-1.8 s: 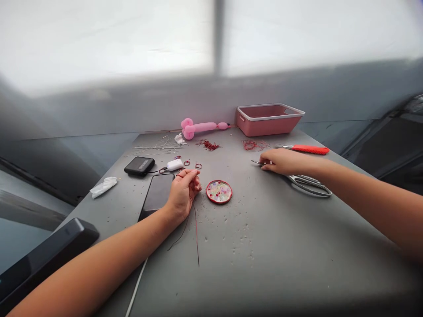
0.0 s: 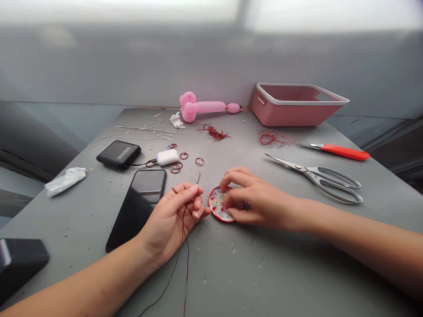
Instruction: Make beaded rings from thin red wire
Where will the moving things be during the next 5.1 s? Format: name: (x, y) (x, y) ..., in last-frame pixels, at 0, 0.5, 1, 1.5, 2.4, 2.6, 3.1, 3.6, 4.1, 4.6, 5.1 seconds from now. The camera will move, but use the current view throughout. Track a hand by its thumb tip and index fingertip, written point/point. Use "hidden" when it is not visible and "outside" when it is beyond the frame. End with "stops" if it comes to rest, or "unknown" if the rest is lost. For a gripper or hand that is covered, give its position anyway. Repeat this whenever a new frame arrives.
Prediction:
right hand: (228, 207)/(231, 213) (247, 188)/(245, 192) (236, 204)/(227, 204) (232, 206)/(227, 209) (221, 209)/(226, 215) (233, 196)/(237, 202) (245, 188)/(243, 190) (239, 196)/(232, 199) (236, 194)/(233, 200) (236, 200)/(231, 204) (235, 203)/(235, 209)

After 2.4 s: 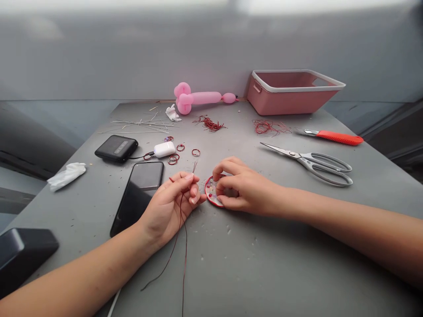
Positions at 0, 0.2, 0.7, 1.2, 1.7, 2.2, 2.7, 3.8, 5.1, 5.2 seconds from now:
right hand: (216, 196)/(221, 202) (227, 183)/(230, 188) (239, 176)/(237, 177) (233, 183)/(226, 186) (230, 182)/(228, 187) (230, 186)/(226, 190) (229, 189)/(229, 195) (239, 171)/(233, 172) (220, 185)/(218, 189) (222, 182)/(220, 188)

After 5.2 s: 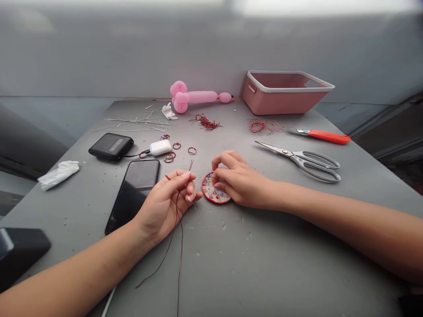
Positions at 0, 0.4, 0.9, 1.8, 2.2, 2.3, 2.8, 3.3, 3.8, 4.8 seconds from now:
right hand: (218, 179)/(216, 185) (235, 167)/(236, 171) (227, 180)/(224, 184) (224, 187)/(218, 192) (218, 189)/(218, 192) (217, 189)/(219, 193) (240, 160)/(242, 163) (241, 164)/(241, 166) (236, 164)/(236, 166) (224, 134)/(220, 134)

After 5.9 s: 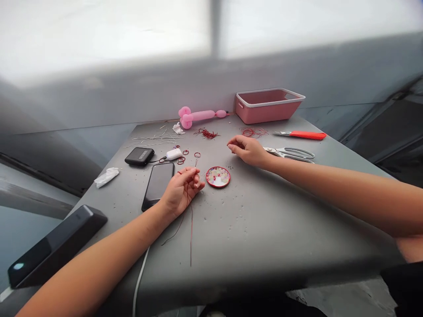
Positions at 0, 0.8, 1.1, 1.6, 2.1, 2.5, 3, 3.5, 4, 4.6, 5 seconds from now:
thin red wire: (189, 199) (204, 225) (200, 227) (198, 220) (202, 224) (198, 219) (227, 192) (229, 192) (228, 187) stops
tiny dark bead: hidden hidden hidden hidden (235, 170) (234, 179) (236, 188) (232, 191) (231, 184) (231, 187) (231, 189)
left hand: (197, 169)/(197, 172) (232, 185)/(226, 186) (236, 191)/(229, 194) (239, 193)/(230, 196) (226, 182)/(221, 187) (227, 188)/(223, 192) (233, 194)/(227, 197) (234, 195)/(228, 198) (232, 188)/(225, 193) stops
right hand: (230, 148)/(229, 149) (235, 167)/(235, 168) (233, 167)/(235, 168) (235, 166)/(237, 168) (236, 173)/(241, 166) (237, 181)/(237, 181) (238, 187)/(237, 193) (234, 191)/(235, 196) (235, 185)/(234, 184) (234, 188)/(232, 183) (234, 189)/(232, 187)

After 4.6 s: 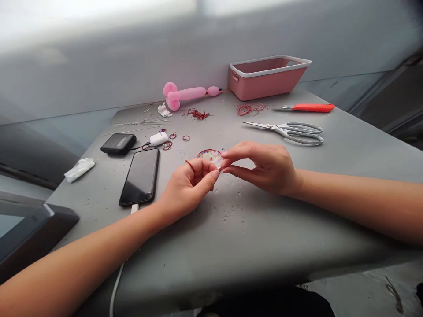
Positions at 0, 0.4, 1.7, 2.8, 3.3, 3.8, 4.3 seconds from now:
right hand: (226, 170)/(222, 163) (226, 171)/(222, 168) (229, 191)/(216, 172) (230, 152)/(226, 152) (242, 153)/(239, 159) (229, 163)/(228, 166) (227, 174)/(229, 155)

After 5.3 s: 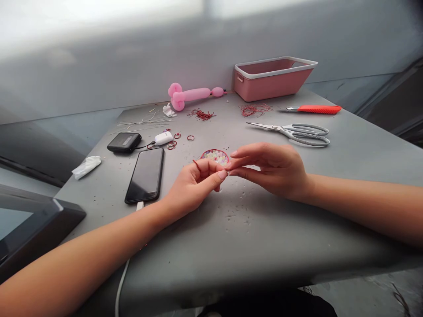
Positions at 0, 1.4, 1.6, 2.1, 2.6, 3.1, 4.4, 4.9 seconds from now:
left hand: (233, 172)/(224, 178) (232, 174)/(221, 180) (231, 174)/(222, 180) (232, 174)/(222, 181) (234, 176)/(223, 180) (228, 182)/(224, 186) (232, 176)/(223, 169) (229, 172)/(222, 168)
right hand: (233, 176)/(231, 162) (234, 178)/(235, 158) (234, 178)/(235, 157) (235, 179)/(235, 158) (235, 179)/(236, 161) (235, 182)/(238, 165) (238, 178)/(223, 184) (231, 176)/(223, 168)

